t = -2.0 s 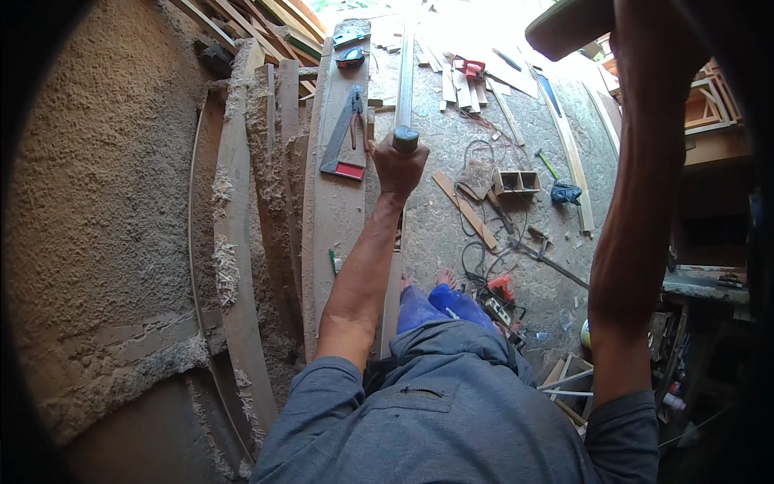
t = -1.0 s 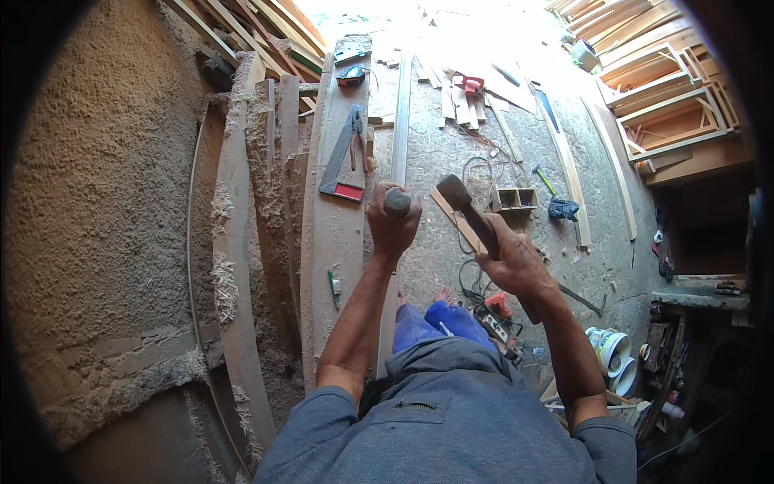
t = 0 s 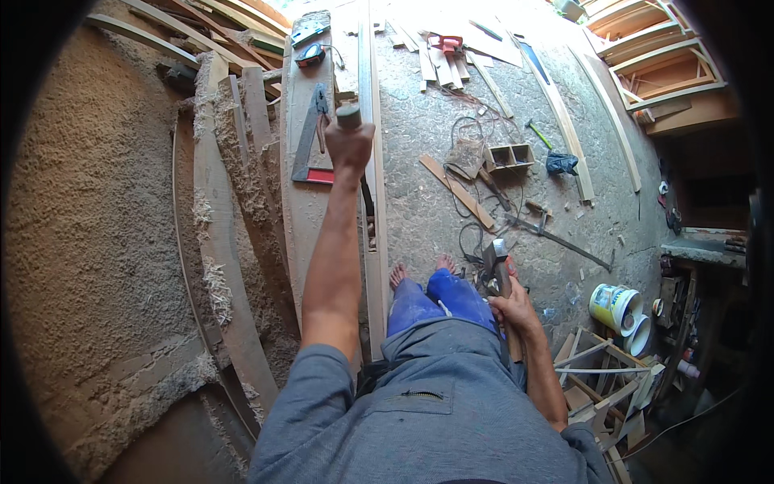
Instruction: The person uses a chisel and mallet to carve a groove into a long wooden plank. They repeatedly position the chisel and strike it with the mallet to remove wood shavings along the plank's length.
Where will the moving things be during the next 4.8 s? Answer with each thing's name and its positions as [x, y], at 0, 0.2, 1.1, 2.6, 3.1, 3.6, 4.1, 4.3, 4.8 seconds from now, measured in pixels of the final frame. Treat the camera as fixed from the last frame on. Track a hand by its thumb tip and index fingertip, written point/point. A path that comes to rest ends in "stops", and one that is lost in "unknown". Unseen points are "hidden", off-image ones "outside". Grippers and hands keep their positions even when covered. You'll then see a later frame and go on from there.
chisel with round wooden handle: [350, 119] [362, 171] [356, 126] hidden [348, 139] [348, 129] [357, 169] [350, 145] [355, 133]
hatchet-style mallet with wooden handle: [503, 284] [503, 284] [499, 272] [393, 167] [485, 70] [393, 137] [403, 175] [404, 161] [379, 151]
left hand: [369, 125]/[367, 130] [367, 114]/[367, 122] [394, 130]/[375, 134] [382, 160]/[371, 153] [371, 141]/[361, 142] [379, 137]/[368, 133] [389, 169]/[376, 159] [383, 144]/[373, 140] [383, 150]/[374, 142]
right hand: [491, 300]/[496, 278] [491, 301]/[495, 282] [489, 290]/[493, 274] [421, 228]/[411, 174] [436, 123]/[450, 13] [421, 203]/[409, 136] [438, 214]/[425, 177] [438, 208]/[430, 155] [428, 188]/[414, 161]

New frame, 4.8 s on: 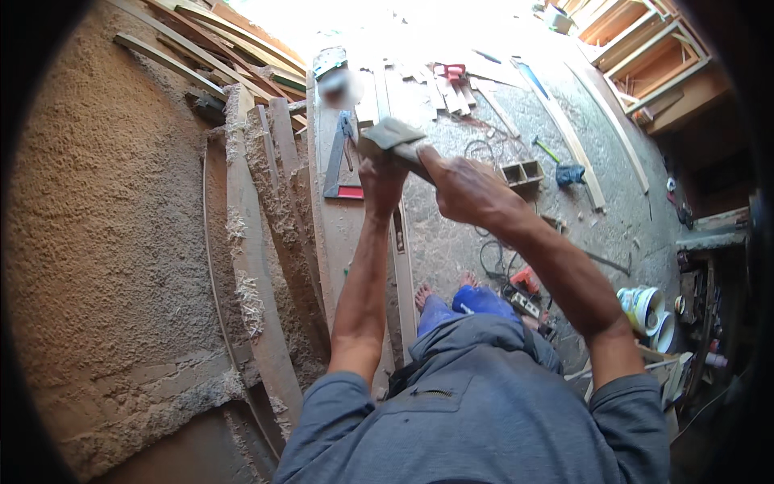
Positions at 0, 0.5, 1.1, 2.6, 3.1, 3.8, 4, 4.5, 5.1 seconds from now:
chisel with round wooden handle: [386, 146] [388, 138] [381, 136] [389, 185] [376, 155] [372, 135] [368, 139] [389, 141] hidden
hatchet-style mallet with wooden handle: [411, 152] [522, 32] [515, 16] [528, 283] [526, 301] [513, 283] [513, 280] [503, 259] [418, 156]
left hand: [412, 158]/[404, 152] [410, 138]/[402, 143] [402, 138]/[396, 144] [391, 135]/[387, 135] [402, 159]/[389, 155] [405, 130]/[391, 137] [394, 134]/[387, 144] [403, 141]/[396, 144] [409, 144]/[396, 137]
right hand: [454, 182]/[441, 160] outside [451, 69]/[453, 8] [524, 304]/[525, 287] [520, 318]/[524, 303] [512, 306]/[515, 285] [511, 302]/[514, 281] [500, 281]/[502, 258] [445, 185]/[428, 140]

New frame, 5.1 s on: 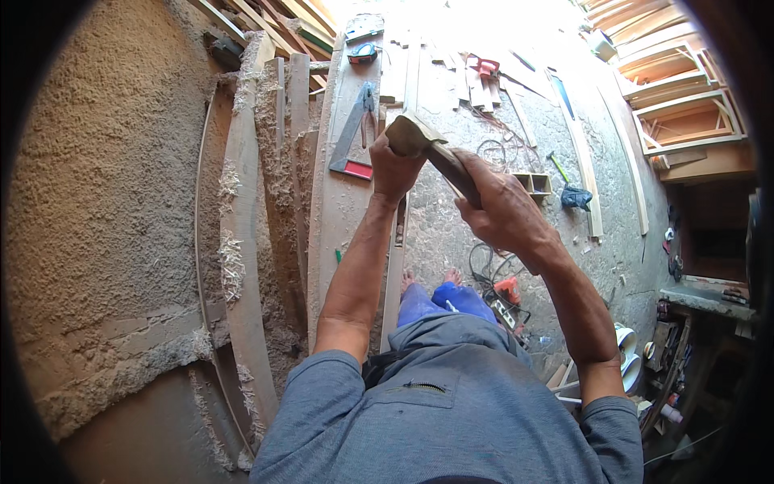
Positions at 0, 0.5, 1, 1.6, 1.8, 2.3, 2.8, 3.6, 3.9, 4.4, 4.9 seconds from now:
chisel with round wooden handle: hidden hidden [410, 123] [402, 127] [401, 161] [399, 170] [398, 168] [338, 303] [364, 303] [378, 324] [370, 336]
hatchet-style mallet with wooden handle: [443, 160] [438, 136] [591, 28] [517, 43] [452, 160] [502, 262] [516, 295] [501, 259] [477, 210] [438, 165] [423, 163]
long narrow wooden plank with mortise: [400, 212] [400, 212] [400, 212] [400, 212] [400, 212] [400, 212] [400, 212] [402, 168] [408, 149] [415, 135] [406, 136]
left hand: [430, 139]/[418, 129] [427, 128]/[413, 124] [418, 132]/[410, 138] [419, 131]/[409, 129] [421, 153]/[411, 157] [416, 147]/[410, 154] [413, 114]/[411, 120] [403, 265]/[380, 261] [415, 266]/[392, 262] [416, 274]/[394, 279] [408, 289]/[389, 295]
right hand: [464, 197]/[457, 145] [473, 155]/[469, 124] outside [489, 82]/[507, 36] [469, 202]/[468, 159] [493, 279]/[501, 254] [504, 308]/[509, 293] [492, 264]/[496, 264] [466, 213]/[468, 211] [427, 163]/[425, 165] [413, 158]/[409, 162]

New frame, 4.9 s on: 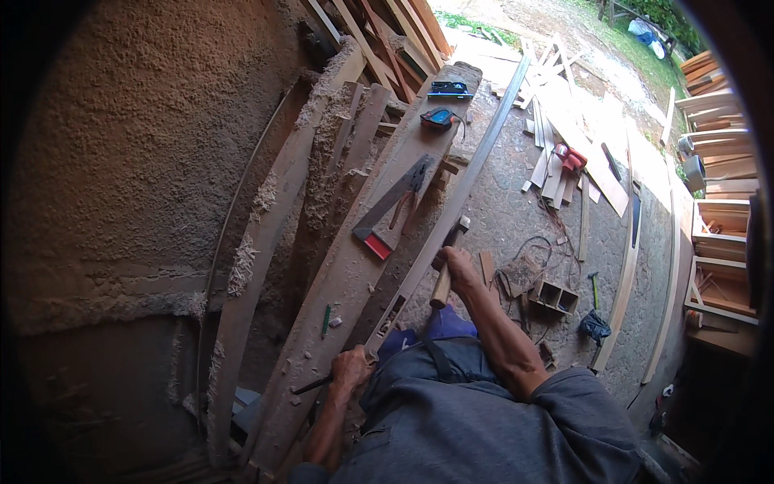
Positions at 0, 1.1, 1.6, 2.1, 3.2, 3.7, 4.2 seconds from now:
chisel with round wooden handle: [327, 380] [324, 282] [370, 273] [389, 265] [397, 257] [397, 240] [401, 245]
hatchet-style mallet with wooden handle: [449, 258] [467, 347] [461, 365] [463, 377] [415, 355] outside [359, 367]
long narrow wooden plank with mortise: [444, 226] [372, 315] stops
left hand: [378, 360]/[360, 355] [359, 298]/[350, 278] [409, 293]/[390, 280] [420, 279]/[400, 277] [415, 272]/[406, 266] [417, 257]/[408, 254] [419, 265]/[412, 256]
right hand: [441, 249]/[437, 249] [452, 347]/[460, 345] [446, 368]/[454, 366] [450, 376]/[456, 376] [395, 387]/[417, 368] [379, 425]/[414, 465] [369, 404]/[387, 380]

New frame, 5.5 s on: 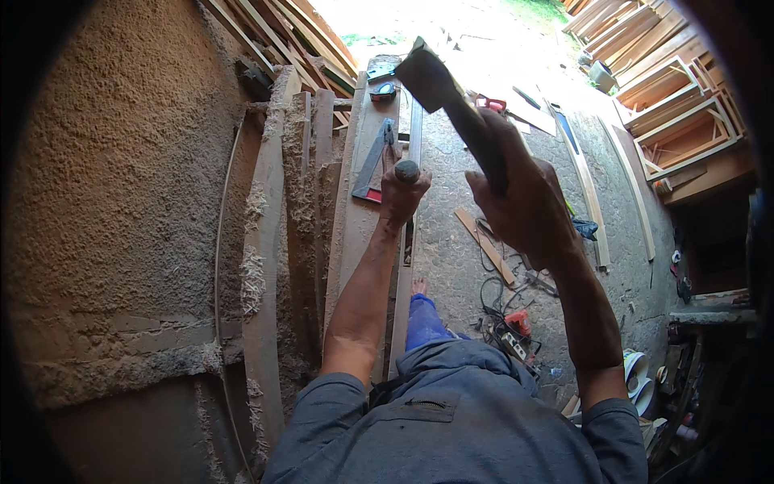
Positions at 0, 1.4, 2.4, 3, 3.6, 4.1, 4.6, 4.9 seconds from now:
chisel with round wooden handle: [406, 172] [420, 158] [401, 156] [402, 162] [410, 173] [405, 156] [409, 153] [411, 152]
hatchet-style mallet with wooden handle: [466, 119] [506, 308] [494, 300] [499, 296] [498, 217] [448, 159] [445, 188] [609, 134]
left hand: [426, 174]/[421, 179] [447, 165]/[431, 166] [429, 157]/[416, 162] [428, 161]/[417, 162] [434, 172]/[421, 173] [429, 159]/[420, 158] [438, 164]/[425, 155] [426, 155]/[418, 158]
right hand: [476, 175]/[482, 114] [497, 320]/[502, 306] [487, 317]/[494, 300] [492, 315]/[497, 298] [499, 256]/[511, 209] [475, 208]/[476, 144] [470, 225]/[462, 178] [567, 49]/[582, 36]

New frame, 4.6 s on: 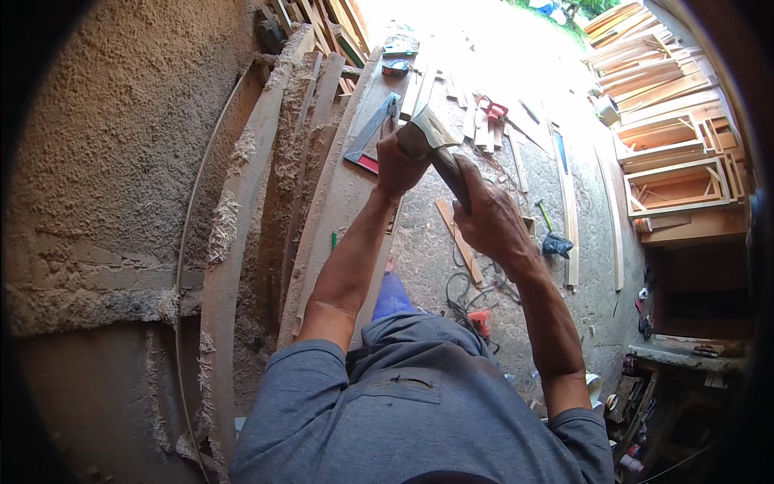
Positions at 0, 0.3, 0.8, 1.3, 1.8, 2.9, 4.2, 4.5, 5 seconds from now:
chisel with round wooden handle: [408, 127] [410, 126] [403, 130] hidden hidden [400, 143] [390, 197] [397, 144] [404, 143]
hatchet-style mallet with wooden handle: [443, 161] [618, 128] [501, 89] [446, 175] [431, 145] [639, 77] [469, 253] [473, 296] [471, 319]
left hand: [435, 142]/[424, 131] [424, 132]/[415, 133] [420, 138]/[410, 141] [440, 150]/[422, 142] [423, 150]/[416, 147] [418, 147]/[409, 149] [409, 174]/[400, 177] [413, 149]/[403, 154] [423, 105]/[422, 109]
right hand: [460, 202]/[461, 154] [596, 50]/[610, 46] [501, 142]/[521, 84] [463, 212]/[466, 165] [477, 170]/[480, 150] [564, 99]/[580, 81] [461, 269]/[469, 247] [465, 314]/[470, 299] [462, 331]/[466, 321]

